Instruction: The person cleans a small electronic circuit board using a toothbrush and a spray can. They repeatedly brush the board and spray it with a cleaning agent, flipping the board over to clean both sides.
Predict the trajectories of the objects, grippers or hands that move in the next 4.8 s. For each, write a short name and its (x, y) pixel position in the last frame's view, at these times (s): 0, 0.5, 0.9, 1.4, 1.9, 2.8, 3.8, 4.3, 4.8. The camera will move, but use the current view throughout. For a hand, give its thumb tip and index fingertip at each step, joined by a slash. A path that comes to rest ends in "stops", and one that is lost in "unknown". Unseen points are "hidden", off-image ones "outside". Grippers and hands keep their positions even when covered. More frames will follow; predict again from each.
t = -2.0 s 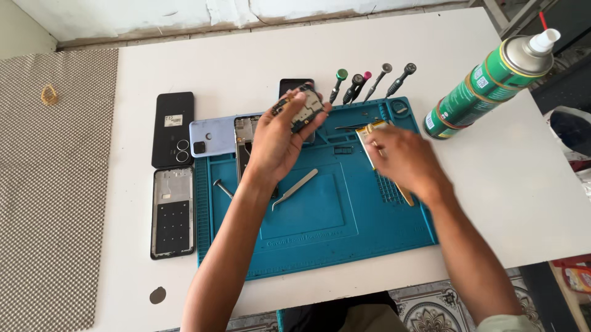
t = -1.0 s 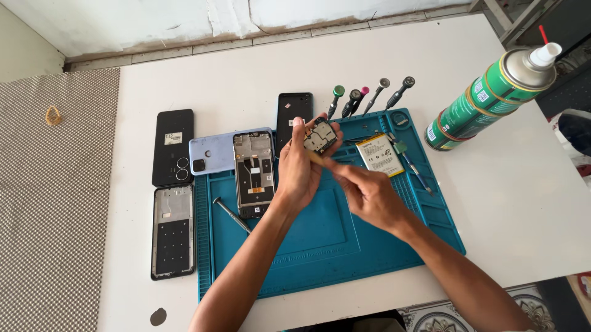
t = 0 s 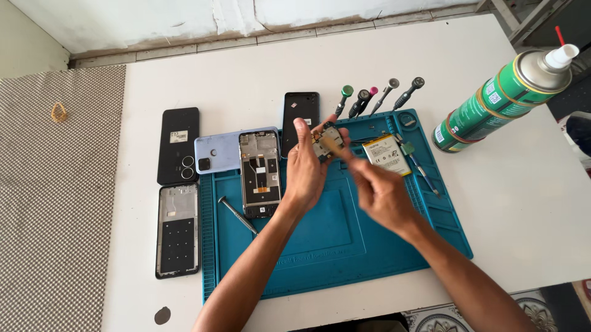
small phone circuit board: (326, 142) (321, 142) (317, 131) (319, 133) (320, 135) stops
wooden toothbrush: (340, 152) (347, 146) (334, 153) (334, 159) (340, 154) (352, 142) (348, 151) (335, 161) (346, 152)
left hand: (296, 124)/(335, 118) (302, 122)/(328, 116) (307, 120)/(320, 109) (305, 121)/(331, 116) (308, 122)/(335, 119) (311, 126)/(340, 124) (313, 128)/(337, 123) (307, 126)/(333, 122) (306, 124)/(335, 122)
right hand: (353, 171)/(344, 152) (358, 164)/(350, 147) (347, 175)/(341, 153) (350, 177)/(341, 162) (353, 172)/(345, 163) (364, 165)/(358, 145) (363, 170)/(360, 164) (356, 179)/(345, 162) (359, 172)/(352, 152)

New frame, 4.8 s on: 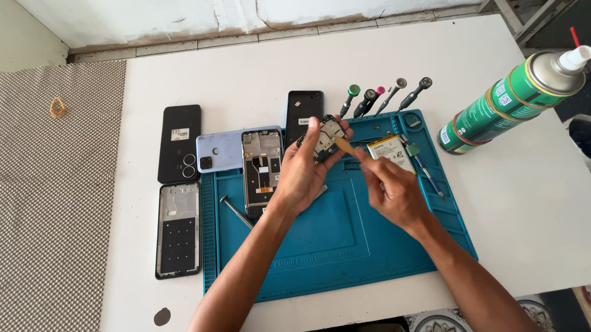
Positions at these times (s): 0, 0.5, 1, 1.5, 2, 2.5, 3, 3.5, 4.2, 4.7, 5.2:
wooden toothbrush: (350, 150) (353, 144) (356, 145) (352, 147) (331, 162) (338, 158) (342, 154) (331, 164) (348, 151) (342, 158) (351, 153)
left hand: (311, 121)/(340, 120) (322, 128)/(343, 123) (334, 144)/(347, 132) (309, 126)/(340, 130) (301, 126)/(334, 124) (292, 124)/(332, 122) (315, 131)/(335, 128) (318, 130)/(335, 126) (323, 129)/(338, 122) (320, 128)/(338, 129) (313, 129)/(333, 131)
right hand: (363, 171)/(357, 151) (366, 165)/(360, 144) (367, 163)/(362, 146) (361, 169)/(356, 150) (345, 182)/(338, 164) (352, 177)/(344, 161) (355, 172)/(348, 153) (348, 182)/(339, 167) (362, 170)/(354, 153) (358, 175)/(353, 168) (364, 171)/(358, 154)

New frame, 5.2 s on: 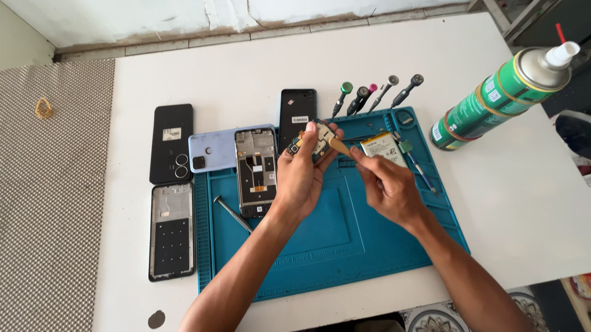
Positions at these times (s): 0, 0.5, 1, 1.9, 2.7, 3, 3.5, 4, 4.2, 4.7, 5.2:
small phone circuit board: (315, 141) (319, 141) (318, 144) (318, 142) (325, 148) (328, 148) (314, 144) (322, 149) (326, 151) (330, 154) (344, 170)
wooden toothbrush: (346, 151) (337, 161) (353, 152) (354, 148) (348, 152) (333, 166) (410, 134) (395, 150) (392, 153) (378, 145) (378, 145)
left hand: (308, 127)/(327, 129) (312, 127)/(329, 130) (309, 126)/(330, 130) (305, 124)/(327, 125) (309, 126)/(339, 126) (311, 129)/(339, 126) (333, 140)/(337, 138) (339, 148)/(335, 126) (334, 157)/(333, 124) (342, 156)/(342, 132) (343, 158)/(322, 153)
right hand: (359, 169)/(353, 152) (355, 178)/(345, 160) (364, 167)/(361, 150) (366, 164)/(361, 147) (362, 168)/(357, 161) (353, 184)/(343, 171) (411, 135)/(412, 132) (393, 159)/(398, 144) (392, 158)/(403, 144) (361, 173)/(356, 153) (365, 173)/(359, 170)

